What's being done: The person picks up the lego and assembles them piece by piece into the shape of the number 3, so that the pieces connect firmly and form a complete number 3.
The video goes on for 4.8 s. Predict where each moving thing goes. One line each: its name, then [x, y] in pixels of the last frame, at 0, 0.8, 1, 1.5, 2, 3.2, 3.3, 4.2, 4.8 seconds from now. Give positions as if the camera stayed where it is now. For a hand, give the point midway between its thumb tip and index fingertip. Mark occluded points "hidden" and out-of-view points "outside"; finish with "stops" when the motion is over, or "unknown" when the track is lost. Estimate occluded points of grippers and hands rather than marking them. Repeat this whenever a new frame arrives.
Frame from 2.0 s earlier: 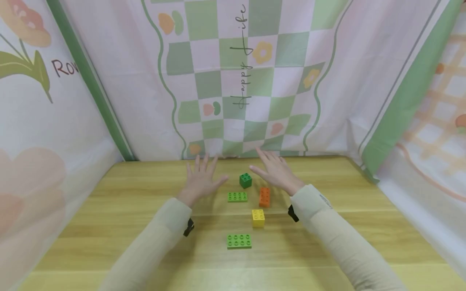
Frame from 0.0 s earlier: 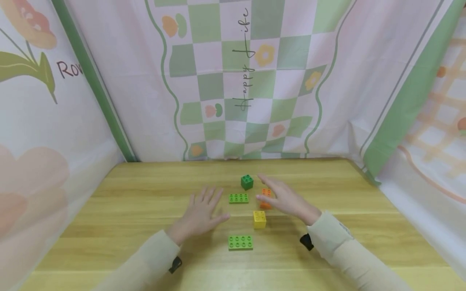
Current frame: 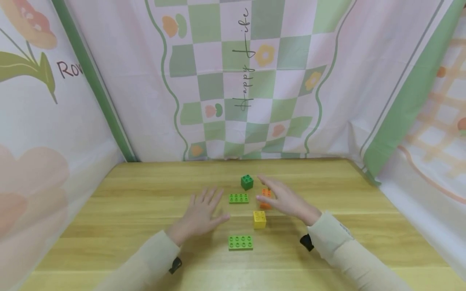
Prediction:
yellow square lego brick: [260, 219] [260, 219] [260, 219] [260, 219] [259, 219] [255, 222] [254, 223] [248, 233] [246, 237]
left hand: [235, 202] [239, 218] [239, 222] [242, 238] [242, 244] stops
right hand: [267, 185] [266, 204] [267, 208] [268, 212] [268, 213] [265, 219] [264, 220] [257, 229] [255, 234]

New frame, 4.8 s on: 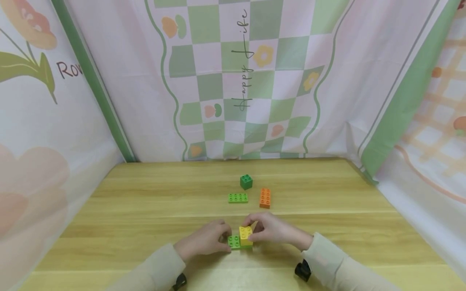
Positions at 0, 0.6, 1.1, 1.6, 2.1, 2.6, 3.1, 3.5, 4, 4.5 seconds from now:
right hand: [254, 233] [255, 234] [255, 235] [255, 235] [257, 231] [263, 214] [269, 203] [273, 196] [277, 192] [277, 194]

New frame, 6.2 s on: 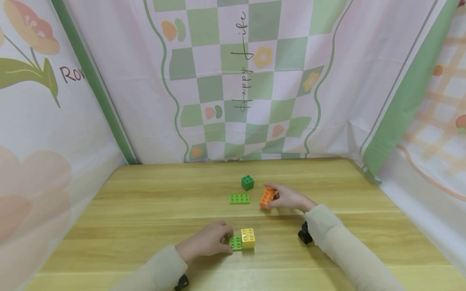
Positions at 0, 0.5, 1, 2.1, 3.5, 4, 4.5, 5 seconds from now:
orange rectangular lego brick: [267, 198] [268, 196] [268, 197] [259, 196] [246, 213] [243, 224] [242, 231] [241, 232]
right hand: [275, 195] [274, 197] [273, 198] [272, 197] [259, 215] [256, 224] [255, 230] [255, 232]

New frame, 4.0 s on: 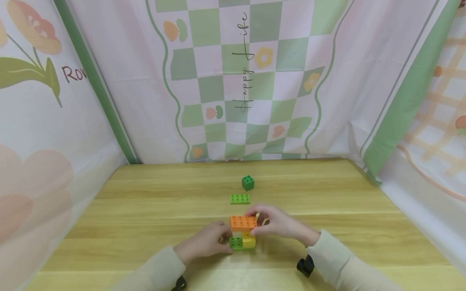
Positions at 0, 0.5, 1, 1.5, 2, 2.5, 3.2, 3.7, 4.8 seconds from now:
orange rectangular lego brick: [243, 224] [242, 230] stops
right hand: [257, 224] [256, 230] [255, 232] [256, 234] [257, 235] [257, 236] [256, 236] [256, 235] [262, 202]

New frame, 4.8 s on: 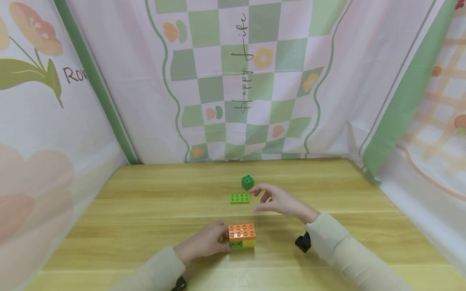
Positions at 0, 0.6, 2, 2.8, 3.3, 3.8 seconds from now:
right hand: [261, 201] [264, 190] [262, 179] stops

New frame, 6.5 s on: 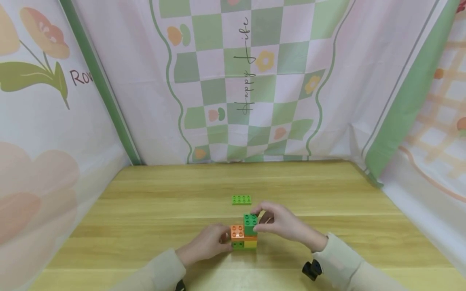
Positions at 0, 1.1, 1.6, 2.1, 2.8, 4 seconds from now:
right hand: [261, 223] [261, 227] [260, 227] [260, 226] [265, 195] [256, 195]

